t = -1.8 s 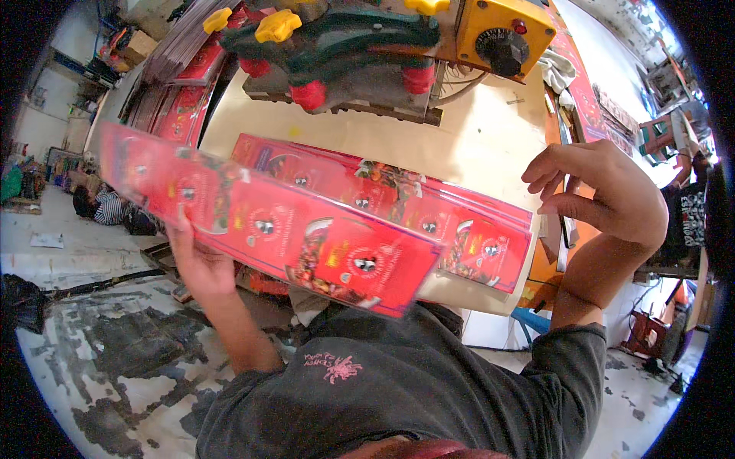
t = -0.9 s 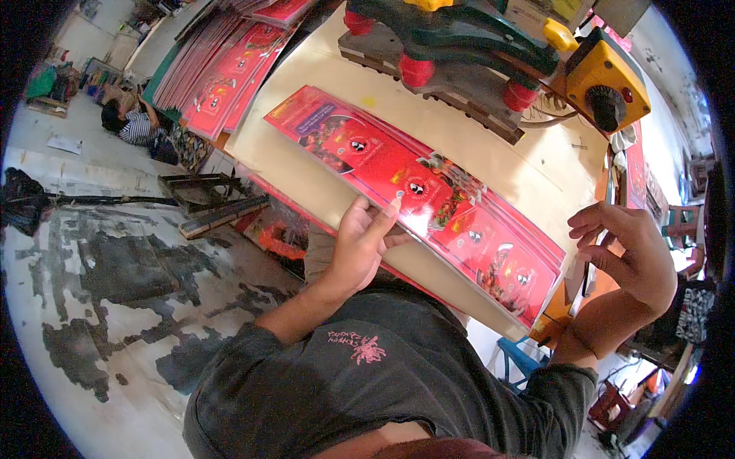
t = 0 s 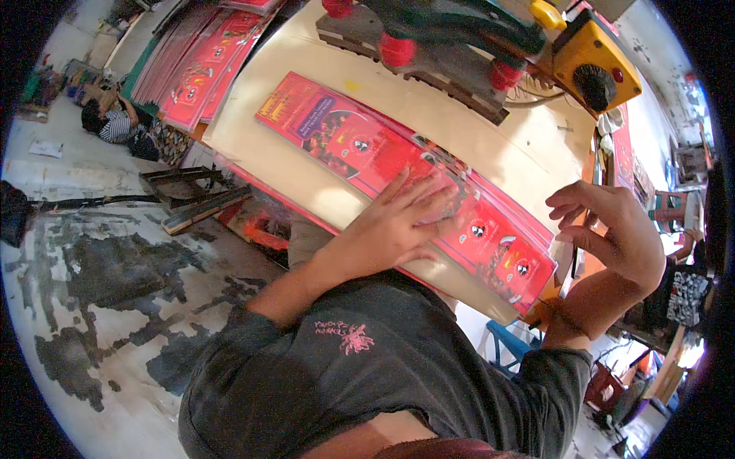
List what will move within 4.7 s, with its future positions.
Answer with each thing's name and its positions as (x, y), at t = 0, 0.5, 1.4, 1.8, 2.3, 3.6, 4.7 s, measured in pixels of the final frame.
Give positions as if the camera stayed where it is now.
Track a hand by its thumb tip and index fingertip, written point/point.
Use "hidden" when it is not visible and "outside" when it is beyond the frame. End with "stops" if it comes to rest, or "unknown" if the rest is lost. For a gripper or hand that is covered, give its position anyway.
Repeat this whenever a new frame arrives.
long red printed packaging strip in clear sleeve: (413, 181) (403, 169) (393, 175) stops
left hand: (432, 256)/(459, 215) (436, 246)/(452, 201) (240, 49)/(244, 45) (253, 6)/(261, 14) (258, 1)/(260, 11) outside outside
right hand: (568, 232)/(561, 205) (564, 231)/(556, 208) (450, 240)/(461, 246) stops

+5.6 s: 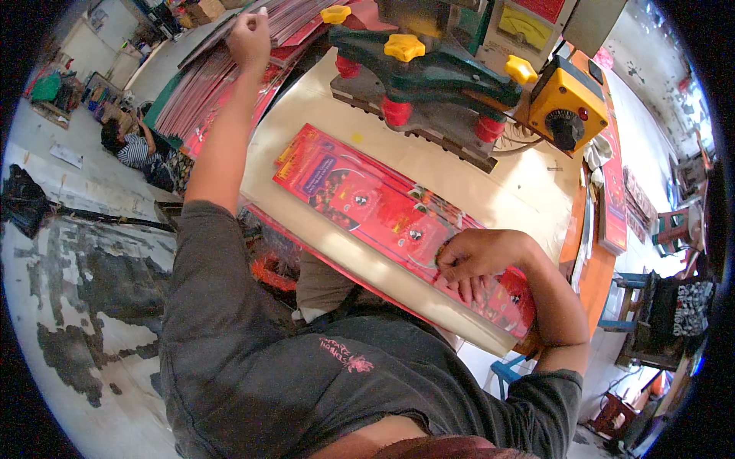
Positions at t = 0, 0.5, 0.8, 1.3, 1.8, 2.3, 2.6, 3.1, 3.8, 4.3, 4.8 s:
long red printed packaging strip in clear sleeve: hidden hidden hidden hidden (280, 1) (281, 7) (266, 9) (257, 31) (254, 32) (251, 37) (216, 87)
left hand: (273, 10)/(261, 17) (270, 21)/(245, 24) (272, 20)/(247, 22) (270, 19)/(246, 19) (265, 15)/(240, 20) (256, 7)/(246, 24) (232, 14)/(231, 36) (223, 67)/(196, 68) (213, 72)/(221, 67) (215, 72)/(223, 66) (160, 199)/(164, 184)

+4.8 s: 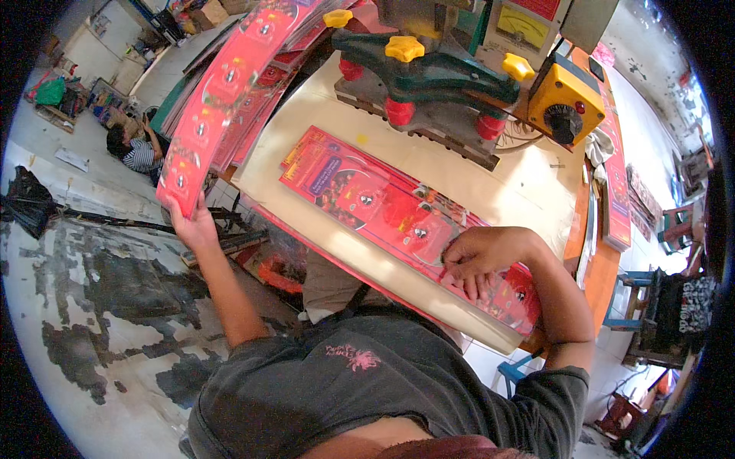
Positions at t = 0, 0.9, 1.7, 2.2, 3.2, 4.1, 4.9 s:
long red printed packaging strip in clear sleeve: (224, 90) (223, 187) (304, 212) (319, 168) (319, 152) (323, 154) (321, 145)
left hand: (168, 199)/(172, 185) (183, 273)/(187, 257) (156, 195)/(168, 185) (226, 105)/(234, 94) (292, 139)/(299, 133) (336, 164)/(344, 152) (327, 163)/(340, 153)
right hand: (453, 275)/(461, 286) (463, 286)/(463, 291) (451, 269)/(441, 271) (434, 295)/(422, 293) (421, 253)/(415, 276) (419, 242)/(407, 260) (412, 242)/(404, 260)

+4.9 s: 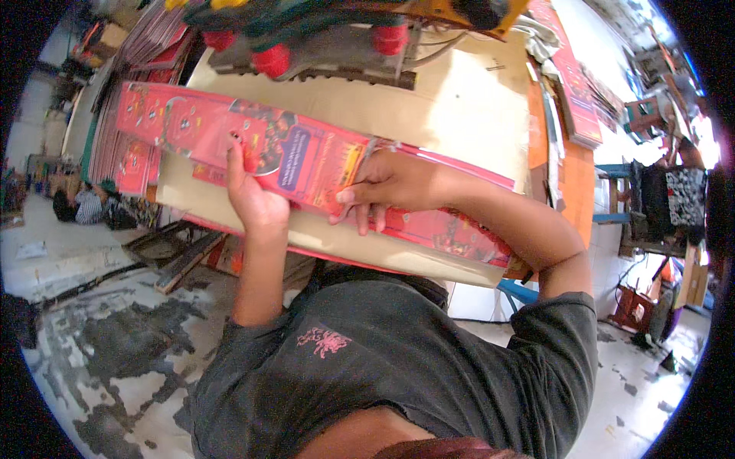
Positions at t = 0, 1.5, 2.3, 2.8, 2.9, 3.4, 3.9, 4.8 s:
long red printed packaging strip in clear sleeve: (214, 130) (209, 207) (250, 226) (258, 224) (259, 222) (260, 219) (275, 220) (265, 232)
left hand: (231, 144)/(243, 127) (231, 212)/(250, 192) (313, 239)/(346, 247) (331, 252)/(337, 243) (329, 251)/(335, 243) (332, 230)/(337, 219) (299, 199)/(300, 183) (343, 214)/(337, 158)
right hand: (341, 198)/(344, 218) (351, 177)/(361, 197) (360, 158)/(350, 170) (357, 161)/(353, 176) (356, 158)/(353, 176) (352, 159)/(351, 179) (354, 162)/(356, 183) (360, 166)/(355, 183)

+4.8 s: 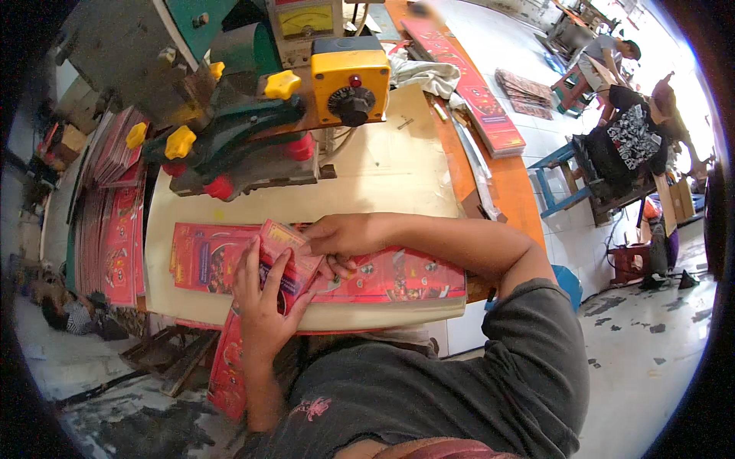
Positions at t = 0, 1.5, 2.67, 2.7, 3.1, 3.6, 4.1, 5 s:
long red printed packaging strip in clear sleeve: (247, 325) (255, 312) (271, 303) stops
left hand: (307, 296)/(288, 251) (284, 233)/(256, 221) (288, 219)/(260, 202) (288, 219)/(261, 201) (285, 217)/(256, 202) (284, 219)/(261, 202) (282, 230)/(255, 201) (283, 225)/(259, 199)
right hand: (309, 253)/(310, 267) (317, 272)/(329, 272) stops

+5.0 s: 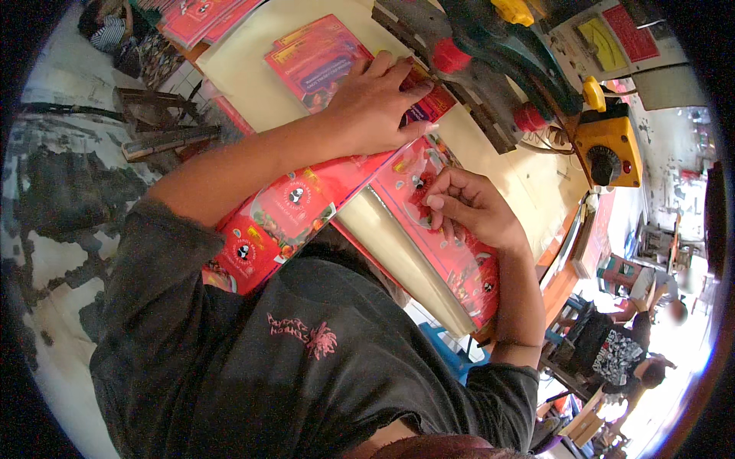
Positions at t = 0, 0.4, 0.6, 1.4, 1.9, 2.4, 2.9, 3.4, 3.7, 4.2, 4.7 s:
left hand: (429, 129)/(432, 86) (429, 130)/(432, 86) (428, 129)/(431, 85) (428, 129)/(431, 87) (429, 130)/(434, 87) (421, 132)/(427, 90) (396, 147)/(415, 113) (408, 135)/(421, 92) (411, 130)/(422, 90) stops

